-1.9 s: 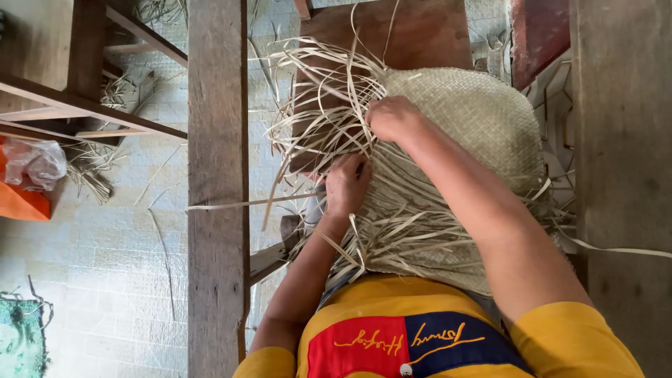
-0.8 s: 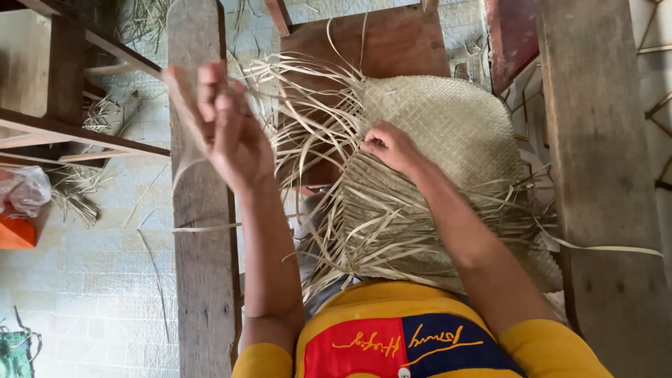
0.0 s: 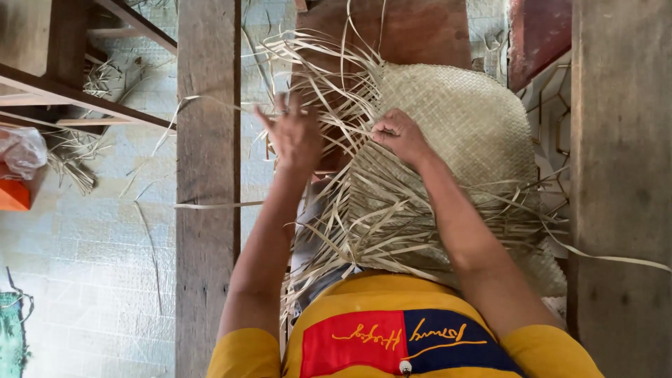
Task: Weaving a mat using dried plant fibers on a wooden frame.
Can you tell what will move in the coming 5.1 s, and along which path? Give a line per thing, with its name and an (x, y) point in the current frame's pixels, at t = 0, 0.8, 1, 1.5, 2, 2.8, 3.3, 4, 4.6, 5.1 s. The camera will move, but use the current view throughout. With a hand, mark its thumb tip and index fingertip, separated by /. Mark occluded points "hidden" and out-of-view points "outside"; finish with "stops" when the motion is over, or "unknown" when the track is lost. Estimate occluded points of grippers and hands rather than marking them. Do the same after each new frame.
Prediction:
left hand: (305, 121)/(313, 115) (359, 135)/(373, 128) (318, 119)/(327, 115) (339, 165)/(336, 161) (340, 173)/(336, 169) (346, 157)/(342, 162) (350, 159)/(350, 157) (348, 160)/(353, 161) (340, 156)/(343, 150) (353, 152)/(352, 150)
right hand: (371, 139)/(377, 134) (376, 130)/(375, 135) (372, 138)/(375, 134) (381, 129)/(385, 114) (374, 139)/(383, 133) (375, 139)/(384, 135) (354, 151)/(356, 146) (356, 173)/(362, 170) (365, 169)/(365, 167) (362, 166)/(366, 163)

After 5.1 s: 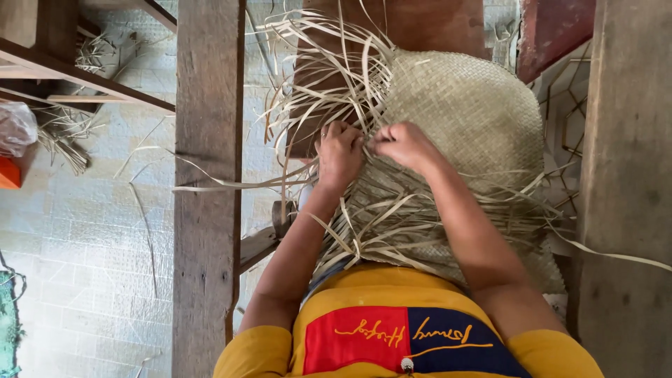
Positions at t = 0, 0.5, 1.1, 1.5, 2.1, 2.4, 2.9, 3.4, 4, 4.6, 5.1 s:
left hand: (359, 142)/(359, 140) (358, 132)/(356, 128) (369, 135)/(367, 129) (362, 129)/(358, 141) (361, 131)/(357, 142) (366, 131)/(360, 140) (371, 126)/(368, 129) (375, 133)/(375, 130) (373, 127)/(372, 137) (367, 123)/(368, 131) (372, 130)/(368, 131)
right hand: (369, 158)/(373, 155) (371, 121)/(371, 119) (366, 152)/(381, 153) (370, 156)/(384, 152) (372, 127)/(370, 123) (370, 125)/(382, 124) (386, 139)/(397, 138) (379, 79)/(381, 73) (381, 148)/(391, 148) (381, 118)/(386, 117) (375, 116)/(387, 114)

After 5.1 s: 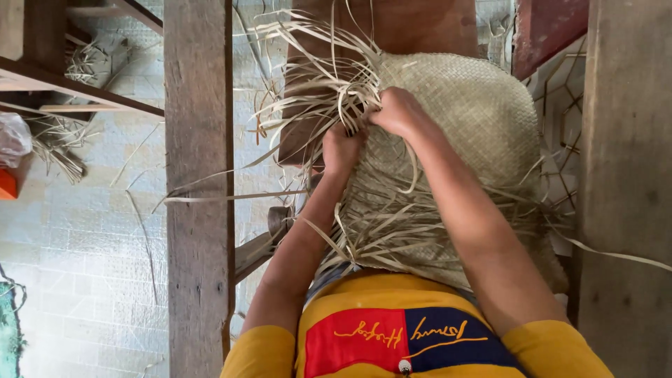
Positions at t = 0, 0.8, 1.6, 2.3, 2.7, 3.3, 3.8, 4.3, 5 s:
left hand: (364, 135)/(360, 137) (365, 127)/(363, 125) (375, 128)/(370, 124) (367, 119)/(360, 131) (363, 118)/(360, 124) (376, 115)/(365, 125) (375, 109)/(362, 114) (377, 109)/(366, 115) (286, 52)/(302, 38)
right hand: (366, 122)/(378, 119) (375, 124)/(381, 121) (355, 70)/(360, 65) (371, 149)/(381, 142) (371, 126)/(386, 129) (375, 98)/(384, 101) (386, 76)/(386, 85) (407, 104)/(425, 54) (428, 180)/(465, 168)

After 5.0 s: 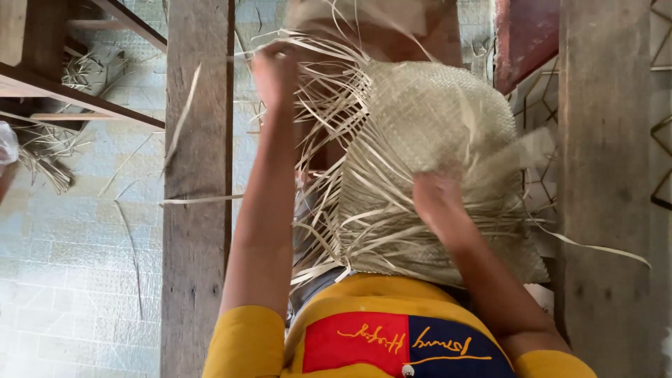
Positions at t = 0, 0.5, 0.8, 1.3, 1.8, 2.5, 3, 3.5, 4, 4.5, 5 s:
left hand: (285, 60)/(301, 47) (332, 142)/(342, 135) (336, 159)/(334, 147) (323, 169)/(323, 172) (340, 152)/(338, 156) (356, 142)/(360, 137) (302, 92)/(304, 87) (344, 114)/(356, 111) (309, 115)/(310, 114) (287, 125)/(291, 118) (345, 140)/(345, 137)
right hand: (419, 179)/(453, 168) (403, 123)/(399, 113) (365, 146)/(360, 135) (361, 148)/(359, 136) (368, 123)/(362, 117) (352, 121)/(360, 119) (356, 134)/(360, 128) (355, 136)/(360, 131) (356, 131)/(360, 132) (370, 120)/(368, 104) (373, 131)/(365, 126)

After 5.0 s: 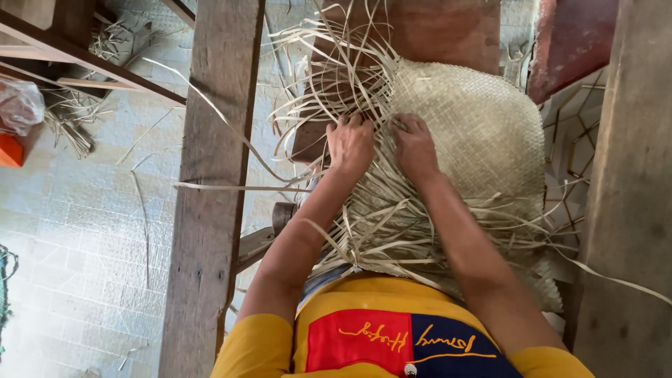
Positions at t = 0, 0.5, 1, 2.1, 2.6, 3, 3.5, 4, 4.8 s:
partly woven straw mat: (454, 170) (452, 170) (451, 187) (445, 193) (440, 195) (441, 193) (444, 194) (446, 196) (455, 192)
left hand: (367, 139)/(368, 135) (351, 151)/(350, 152) (356, 168)/(355, 166) (350, 173)/(354, 172) (354, 174)/(357, 168) (353, 172)/(357, 162) (363, 163)/(361, 161) (361, 161)/(363, 158) (365, 151)/(366, 146)
right hand: (398, 132)/(390, 125) (396, 136)/(388, 123) (394, 164)/(389, 152) (348, 172)/(356, 167) (348, 173)/(351, 173) (366, 181)/(380, 187) (367, 181)/(372, 183) (371, 168)/(372, 170) (362, 141)/(366, 139)

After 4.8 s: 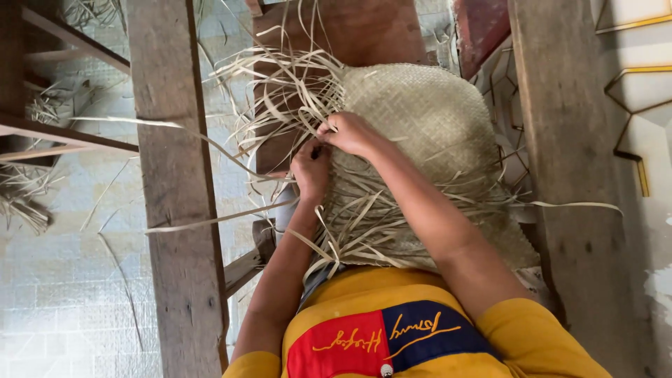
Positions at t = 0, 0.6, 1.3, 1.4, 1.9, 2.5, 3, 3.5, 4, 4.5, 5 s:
partly woven straw mat: (416, 165) (412, 165) (408, 162) (406, 160) (404, 159) (400, 156) (403, 160) (402, 157) stops
left hand: (325, 148)/(324, 143) (324, 145)/(322, 147) (326, 146)/(318, 149) (317, 145)/(314, 152) (317, 142)/(314, 147) (318, 130)/(310, 146) (318, 139)/(309, 143) (307, 145)/(307, 144) (312, 146)/(304, 147) (315, 140)/(309, 150) (313, 137)/(303, 145)
right hand: (319, 138)/(323, 136) (324, 158)/(342, 159) (314, 125)/(326, 129) (301, 117)/(316, 117) (307, 127)/(312, 124) (321, 145)/(330, 138) (322, 133)/(333, 127) (316, 155)/(332, 153) (303, 125)/(313, 131) (307, 133)/(320, 130) (311, 129)/(328, 121)

